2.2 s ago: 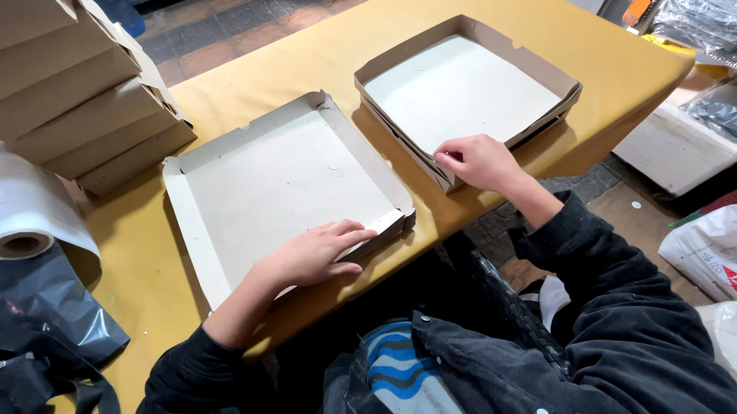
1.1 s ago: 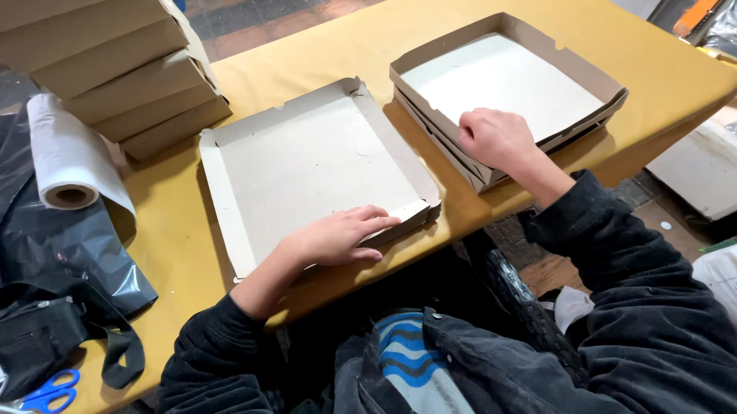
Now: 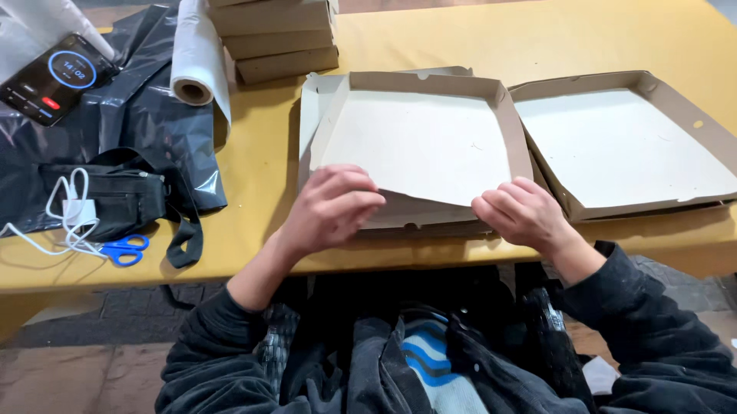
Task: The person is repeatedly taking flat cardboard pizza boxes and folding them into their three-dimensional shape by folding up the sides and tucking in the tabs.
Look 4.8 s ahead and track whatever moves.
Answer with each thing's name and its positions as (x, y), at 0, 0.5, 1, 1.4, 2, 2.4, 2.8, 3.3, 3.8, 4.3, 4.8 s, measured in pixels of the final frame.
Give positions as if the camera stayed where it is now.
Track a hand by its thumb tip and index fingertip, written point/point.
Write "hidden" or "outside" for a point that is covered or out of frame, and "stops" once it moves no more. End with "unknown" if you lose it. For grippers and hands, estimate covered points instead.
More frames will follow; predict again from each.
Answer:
brown cardboard pizza box tray with white inside: (417, 144) (391, 151) (399, 152) (404, 151) (399, 149) (399, 149) (399, 149) (404, 149) (399, 151) stops
left hand: (376, 211)/(382, 203) (320, 204)/(323, 205) (318, 203)/(329, 204) (337, 196)/(339, 192) (483, 208)/(482, 200) (483, 198)/(486, 187) (486, 198)/(488, 183) (396, 138)/(388, 130) (316, 85)/(313, 78) (326, 83)/(323, 80) (326, 84)/(325, 79)
right hand: (481, 205)/(478, 202) (483, 199)/(487, 197) (492, 201)/(493, 195) (500, 201)/(494, 190) (497, 196)/(496, 185) (498, 193)/(496, 183) (506, 194)/(501, 182) (498, 162)/(496, 153) (466, 94)/(471, 85) (463, 80)/(465, 63) (463, 79)/(460, 64)

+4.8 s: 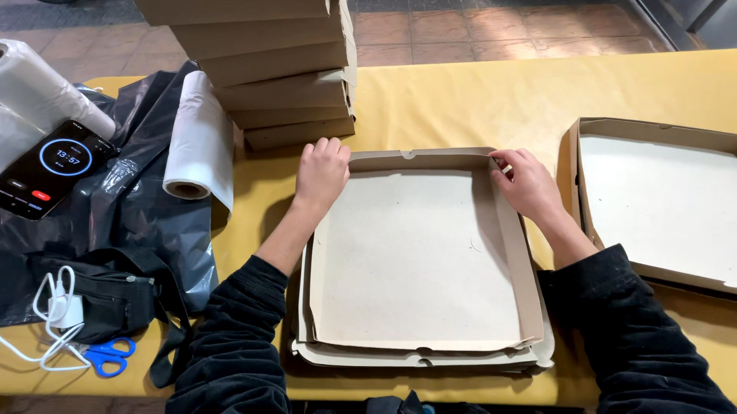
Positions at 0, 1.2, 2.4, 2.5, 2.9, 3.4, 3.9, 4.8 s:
left hand: (339, 165)/(338, 163) (486, 174)/(490, 164) (489, 169)/(492, 166) (487, 169)/(490, 165) (479, 179)/(487, 148) (465, 192)/(465, 158) (364, 189)/(354, 155) (353, 200)/(330, 165)
right hand: (494, 175)/(493, 156) (498, 176)/(497, 153) (496, 189)/(497, 166) (494, 189)/(496, 164) (500, 190)/(505, 159) (494, 187)/(486, 169) (478, 188)/(473, 163) (460, 205)/(466, 179)

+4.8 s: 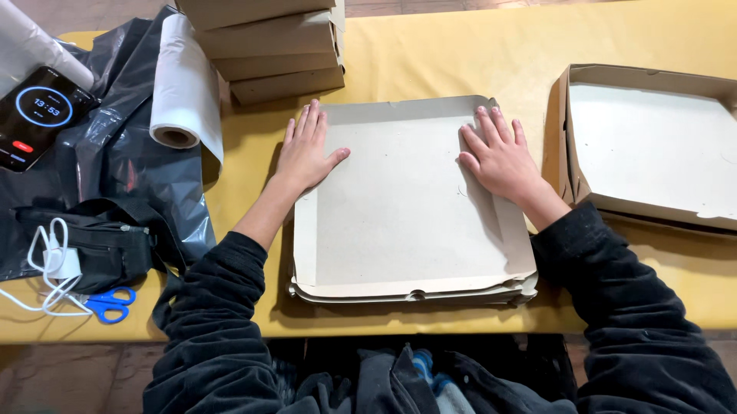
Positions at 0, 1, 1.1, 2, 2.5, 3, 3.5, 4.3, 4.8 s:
brown cardboard pizza box tray with white inside: (409, 199) (402, 225) (402, 226) (406, 226) (406, 226) (406, 226) (406, 226) hidden hidden
brown cardboard pizza box tray with round holes: (659, 147) (659, 147) (659, 147) (675, 148) (693, 137) (655, 106) (413, 157) (395, 183) (398, 183)
left hand: (350, 150)/(325, 117) (361, 286)/(339, 233) (360, 285)/(338, 234) (402, 304)/(400, 266) (408, 309)/(406, 268) (408, 308)/(406, 268) (411, 357)/(409, 348) (495, 279)/(501, 266) (491, 282)/(488, 269)
right hand: (457, 153)/(463, 127) (462, 284)/(461, 244) (464, 284)/(462, 245) (587, 207)/(611, 185) (597, 202)/(626, 196) (582, 236)/(614, 236) (517, 289)/(527, 275) (504, 291)/(503, 267) (508, 281)/(517, 270)

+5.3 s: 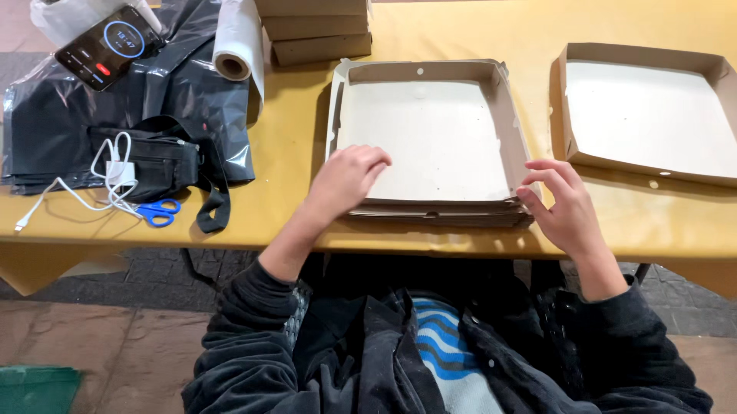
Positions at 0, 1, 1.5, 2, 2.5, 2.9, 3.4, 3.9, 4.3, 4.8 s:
left hand: (385, 167)/(390, 166) (349, 179)/(349, 184) (349, 183)/(354, 181) (341, 177)/(354, 181) (349, 179)/(356, 175) (343, 190)/(351, 172) (355, 149)/(358, 136) (357, 63)/(356, 60) (354, 66)/(355, 68) (359, 75)/(358, 68)
right hand: (520, 188)/(526, 182) (438, 218)/(436, 204) (448, 212)/(440, 204) (452, 210)/(443, 205) (449, 217)/(445, 214) (459, 214)/(461, 208) (475, 214)/(456, 203) (460, 141)/(444, 138) (462, 137)/(454, 135) (462, 134)/(456, 133)

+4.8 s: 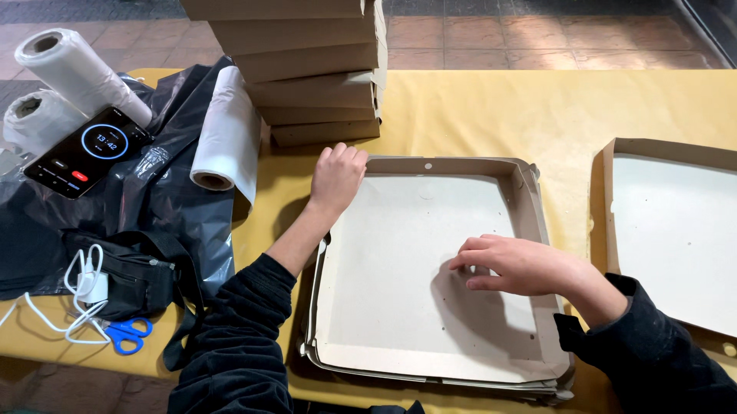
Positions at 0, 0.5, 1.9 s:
left hand: (358, 170)/(357, 166) (356, 172)/(357, 167) (481, 188)/(492, 170)
right hand: (467, 284)/(461, 274) (466, 285)/(460, 274) (552, 236)/(545, 216)

